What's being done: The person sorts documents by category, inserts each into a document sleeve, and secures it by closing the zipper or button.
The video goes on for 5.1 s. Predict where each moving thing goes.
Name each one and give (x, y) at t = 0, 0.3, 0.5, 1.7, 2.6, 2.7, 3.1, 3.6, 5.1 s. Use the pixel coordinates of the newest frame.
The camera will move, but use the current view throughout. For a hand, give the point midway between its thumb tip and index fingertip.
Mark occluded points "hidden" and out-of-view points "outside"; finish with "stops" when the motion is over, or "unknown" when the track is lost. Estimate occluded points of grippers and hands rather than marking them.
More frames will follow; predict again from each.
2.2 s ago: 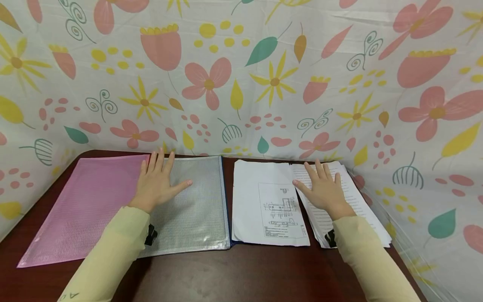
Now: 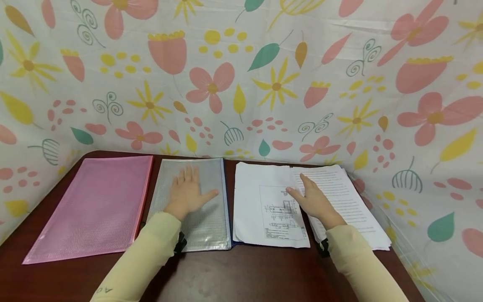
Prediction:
clear mesh document pouch with blue zipper: (192, 213) (192, 213) (192, 213) (192, 213) (181, 200) (182, 200) (186, 201) (189, 200) (197, 196)
white papers with printed diagram: (268, 205) (268, 205) (268, 205) (262, 204) (270, 189) (269, 189) (266, 188) (265, 188) (255, 200)
left hand: (215, 178) (221, 184) (225, 188) (230, 207) (224, 205) (224, 205) (226, 206) (230, 208) (234, 205)
right hand: (303, 181) (301, 183) (301, 185) (297, 198) (305, 194) (304, 194) (300, 194) (297, 194) (285, 200)

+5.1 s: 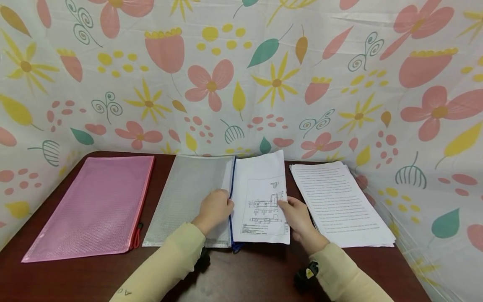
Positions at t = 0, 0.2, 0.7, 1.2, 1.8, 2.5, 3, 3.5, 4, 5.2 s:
clear mesh document pouch with blue zipper: (193, 199) (194, 199) (196, 200) (200, 201) (203, 202) (203, 202) (206, 201) (209, 201) (210, 200) (214, 199)
white papers with printed diagram: (257, 199) (256, 200) (256, 198) (251, 197) (246, 198) (248, 198) (242, 193) (236, 190) (234, 189) (222, 191)
left hand: (235, 204) (236, 205) (238, 205) (241, 205) (244, 206) (244, 206) (246, 206) (249, 205) (249, 203) (251, 201)
right hand: (287, 199) (287, 198) (290, 198) (286, 197) (283, 197) (283, 198) (277, 199) (274, 199) (275, 195) (261, 193)

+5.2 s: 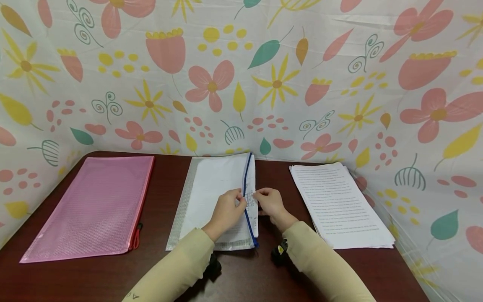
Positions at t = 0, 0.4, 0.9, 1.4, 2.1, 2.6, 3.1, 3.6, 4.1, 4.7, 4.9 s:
white papers with printed diagram: (222, 191) (216, 196) (213, 196) (215, 201) stops
left hand: (251, 201) (252, 202) (250, 199) (254, 199) (259, 224) unknown
right hand: (261, 194) (255, 195) (261, 192) (260, 227) (269, 247) (272, 248) (269, 246) (267, 237) (266, 230) (264, 225) (264, 221)

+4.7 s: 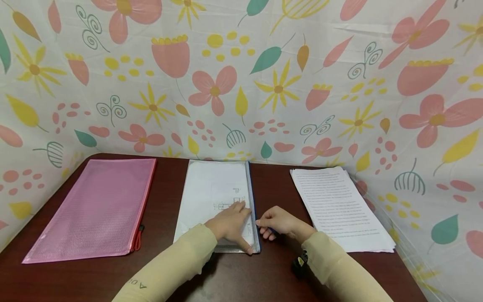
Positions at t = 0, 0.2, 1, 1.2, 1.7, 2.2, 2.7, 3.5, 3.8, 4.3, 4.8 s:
right hand: (265, 228) (265, 223) (263, 214) (263, 211) (262, 205) (262, 199) (265, 193) (266, 184) (266, 178) (265, 170) (266, 157)

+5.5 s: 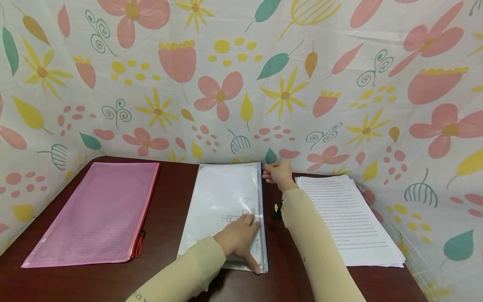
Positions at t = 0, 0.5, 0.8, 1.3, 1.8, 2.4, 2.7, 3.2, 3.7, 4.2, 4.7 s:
clear mesh document pouch with blue zipper: (226, 213) (232, 215) (238, 215) (249, 214) stops
white papers with printed diagram: (226, 211) (232, 213) (239, 213) (249, 212) (248, 209) (252, 211) stops
left hand: (268, 245) (274, 246) (281, 245) (293, 245) (285, 229) (248, 208) (231, 200) (203, 193) (173, 196) (161, 210) (155, 210)
right hand: (273, 167) (283, 180) (288, 184) (300, 188) (311, 193) (326, 205) (338, 209) (362, 215) (373, 221) (374, 226) (381, 227)

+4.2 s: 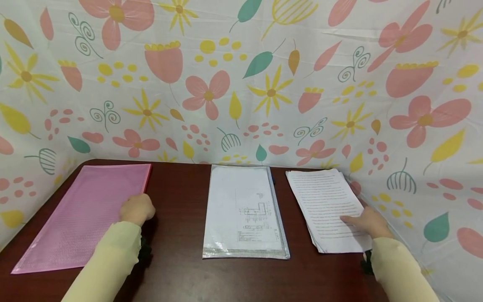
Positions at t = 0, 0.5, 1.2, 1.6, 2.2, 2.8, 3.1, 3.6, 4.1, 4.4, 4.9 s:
clear mesh document pouch with blue zipper: (243, 209) (243, 209) (243, 209) (243, 209) (243, 209) (253, 210) (252, 212) (250, 237) stops
pink mesh document pouch with red zipper: (91, 215) (91, 215) (122, 211) (143, 209) (166, 205) (179, 205) (187, 206) (197, 208) stops
white papers with printed diagram: (243, 206) (243, 206) (243, 206) (243, 206) (243, 206) (254, 208) (254, 210) (252, 224) hidden hidden hidden
stack of printed text pages: (331, 210) (330, 209) (329, 207) (326, 206) (322, 204) (308, 204) (301, 204) (292, 207) (281, 215) (274, 215) (264, 204)
left hand: (154, 210) (147, 209) (169, 206) (186, 206) (208, 208) (220, 208) (228, 209) (237, 209) stops
right hand: (360, 216) (366, 217) (364, 213) (361, 215) (359, 212) (345, 209) (339, 207) (330, 207) (318, 209) (308, 208) (298, 199)

